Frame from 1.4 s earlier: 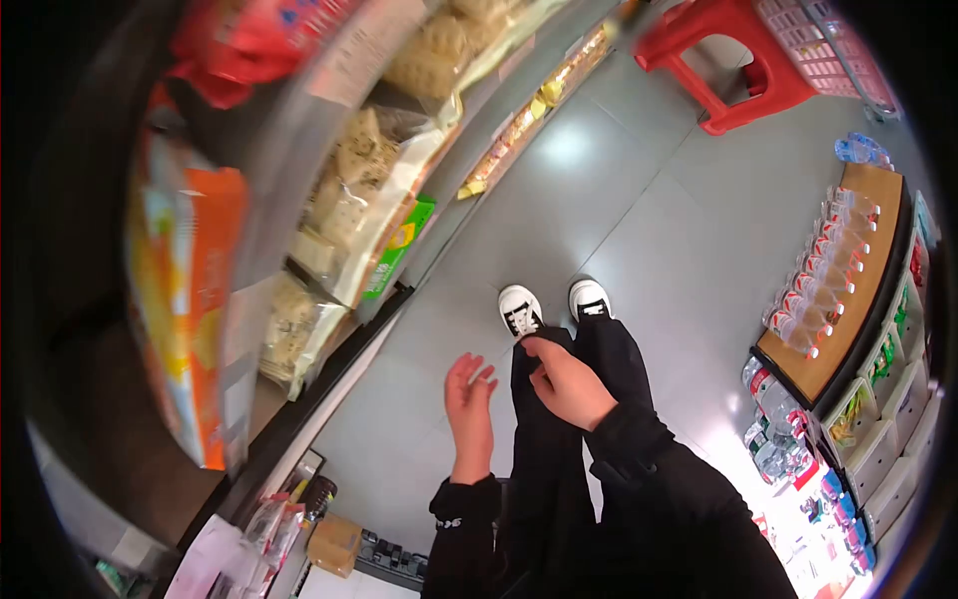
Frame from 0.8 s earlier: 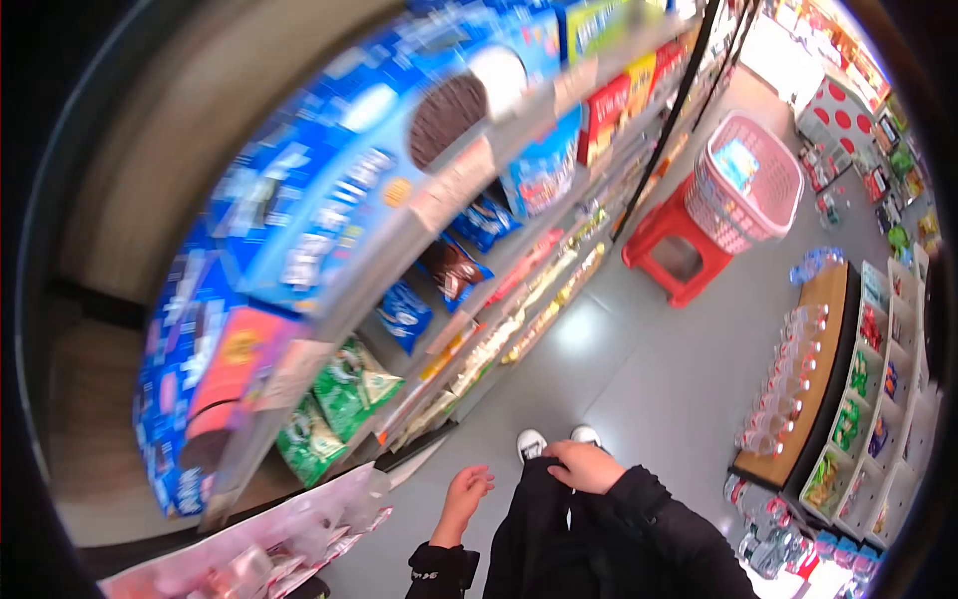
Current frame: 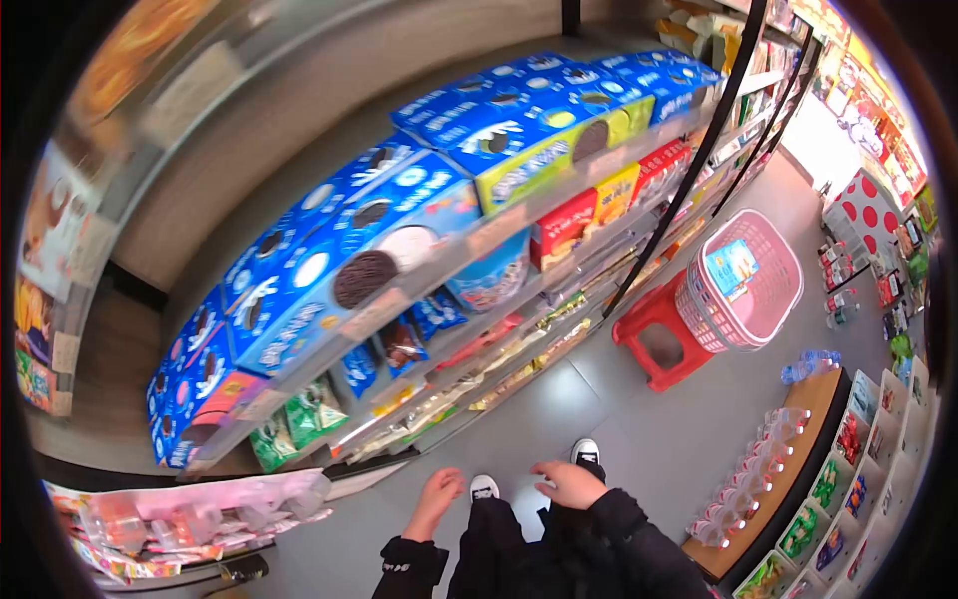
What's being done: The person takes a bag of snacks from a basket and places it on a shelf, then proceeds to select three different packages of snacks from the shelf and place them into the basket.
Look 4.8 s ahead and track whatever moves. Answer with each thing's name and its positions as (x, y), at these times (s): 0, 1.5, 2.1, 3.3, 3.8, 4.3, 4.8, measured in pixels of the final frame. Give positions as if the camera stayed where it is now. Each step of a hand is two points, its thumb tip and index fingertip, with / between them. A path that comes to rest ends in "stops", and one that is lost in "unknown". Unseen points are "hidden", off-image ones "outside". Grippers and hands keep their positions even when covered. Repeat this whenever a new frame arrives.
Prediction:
yellow sachima snack bag: (501, 388) (501, 388) (500, 385) (522, 374) (496, 365) (487, 351) (488, 349)
left hand: (458, 481)/(461, 471) (505, 422)/(501, 422) (474, 399)/(475, 403) (500, 391)/(487, 388) (478, 366)/(469, 362) (462, 362)/(461, 363) (504, 401)/(500, 394)
right hand: (539, 487)/(535, 471) (568, 414)/(566, 413) (527, 385)/(535, 368) (556, 374)/(561, 352) (530, 339)/(535, 331) (525, 346)/(532, 334) (566, 402)/(569, 385)

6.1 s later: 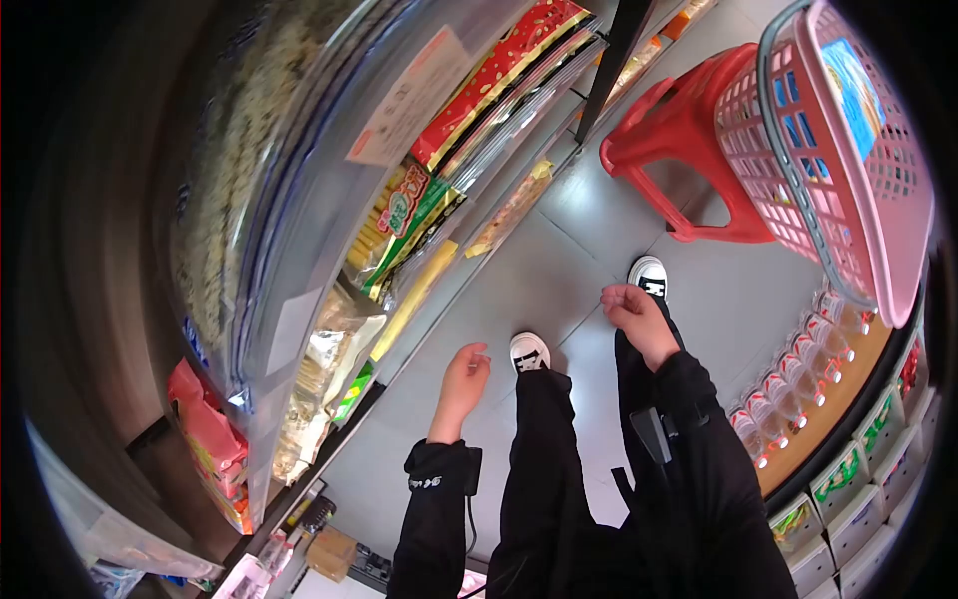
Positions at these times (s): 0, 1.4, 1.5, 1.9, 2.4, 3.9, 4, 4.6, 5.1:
yellow sachima snack bag: (509, 208) (501, 206) (503, 207) (520, 229) (548, 207) (511, 157) stops
left hand: (483, 364)/(483, 347) (466, 235)/(463, 231) (469, 235)/(465, 231) (487, 263)/(486, 255) (489, 267)/(473, 250) (476, 259)/(450, 249) (491, 295)/(472, 283) (506, 390)/(512, 369) unknown
right hand: (611, 311)/(607, 294) (539, 185)/(539, 162) (538, 187)/(538, 163) (565, 214)/(566, 189) (616, 200)/(625, 167) (591, 211)/(591, 199) (597, 269)/(600, 259) (635, 402)/(634, 376) (714, 395)/(708, 363)

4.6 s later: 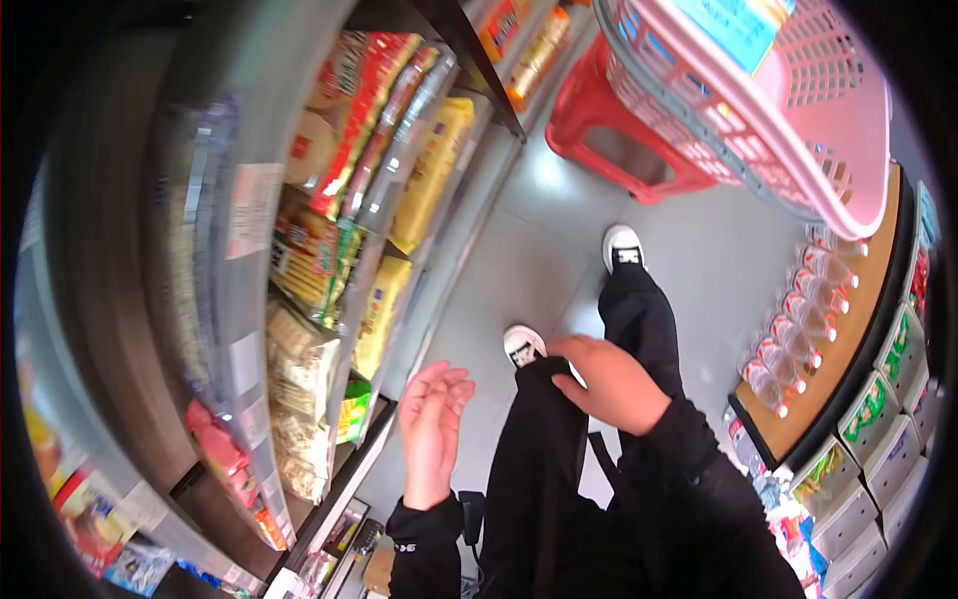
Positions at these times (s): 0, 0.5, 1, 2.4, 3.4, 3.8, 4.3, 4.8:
blue wafer roll pack: (733, 22) (733, 22) (733, 22) (733, 22) (733, 22) (718, 1) (775, 16) hidden
right hand: (566, 378)/(561, 352) (625, 360)/(612, 328) (798, 364)/(785, 316) outside unknown

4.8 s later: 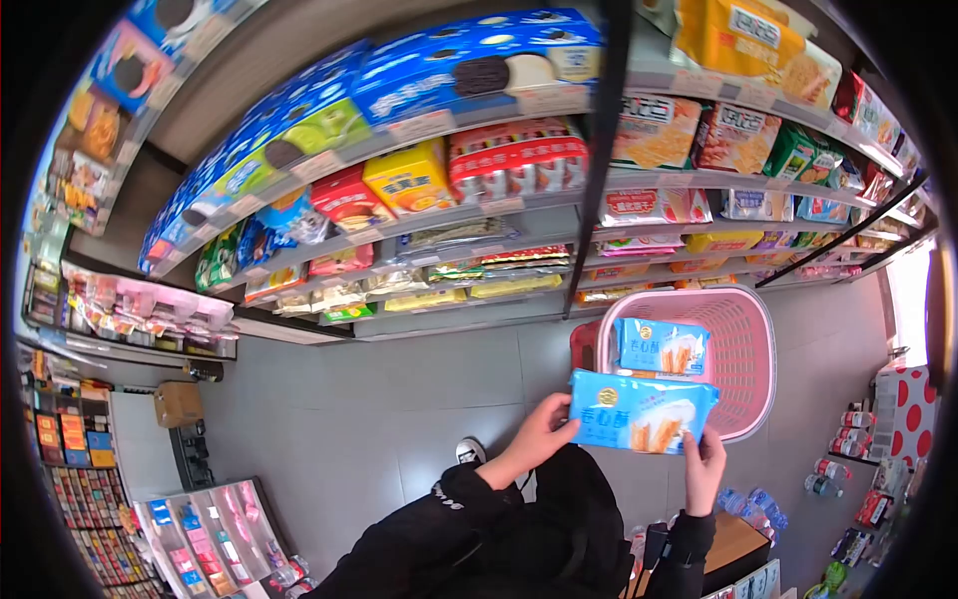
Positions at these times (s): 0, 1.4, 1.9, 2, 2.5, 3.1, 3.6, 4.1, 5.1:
blue wafer roll pack: (641, 415) (326, 365) (308, 362) (301, 364) (317, 375) (394, 375) (416, 363) (414, 347) (435, 308)
left hand: (579, 423)/(579, 404) (306, 390)/(307, 380) (293, 382)/(296, 372) (285, 381)/(288, 371) (296, 382)/(300, 373) (361, 374)/(365, 367) (385, 366)/(387, 361) (387, 354)/(390, 350) (410, 305)/(409, 301)
right hand: (687, 437)/(690, 431) (355, 374)/(364, 353) (327, 376)/(338, 359) (320, 380)/(333, 361) (343, 398)/(354, 384) (421, 402)/(430, 393) (439, 382)/(446, 375) (434, 361)/(437, 355) (453, 315)/(457, 304)

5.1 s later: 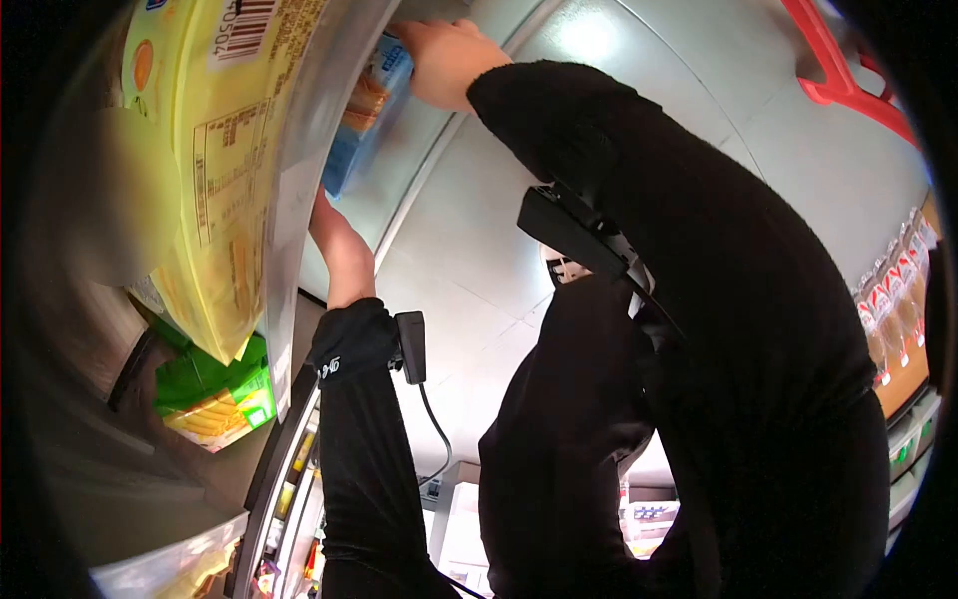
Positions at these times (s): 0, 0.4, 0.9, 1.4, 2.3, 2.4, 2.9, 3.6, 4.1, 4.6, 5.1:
blue wafer roll pack: hidden hidden hidden hidden hidden hidden hidden hidden hidden (610, 508) (466, 287)
left hand: (311, 186)/(309, 175) (399, 300)/(392, 276) (498, 492)/(507, 451) (447, 543)/(461, 492) unknown
right hand: (429, 69)/(404, 41) (572, 255)/(564, 205) (646, 531)/(638, 506) outside unknown

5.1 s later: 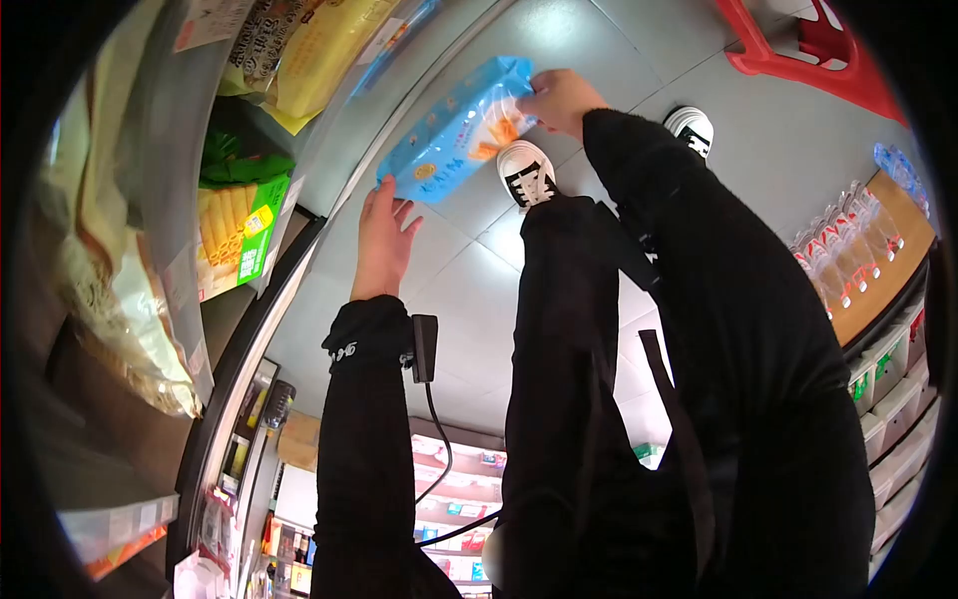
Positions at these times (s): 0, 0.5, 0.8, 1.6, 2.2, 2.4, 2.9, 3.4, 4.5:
blue wafer roll pack: (457, 130) (402, 58) (401, 59) (412, 57) stops
left hand: (386, 176)/(396, 180) (356, 122)/(346, 116) (362, 121)/(356, 116) (429, 139)/(425, 131) unknown
right hand: (521, 106)/(528, 97) (453, 54)/(458, 38) (450, 50)/(451, 25) (514, 107)/(503, 90) unknown

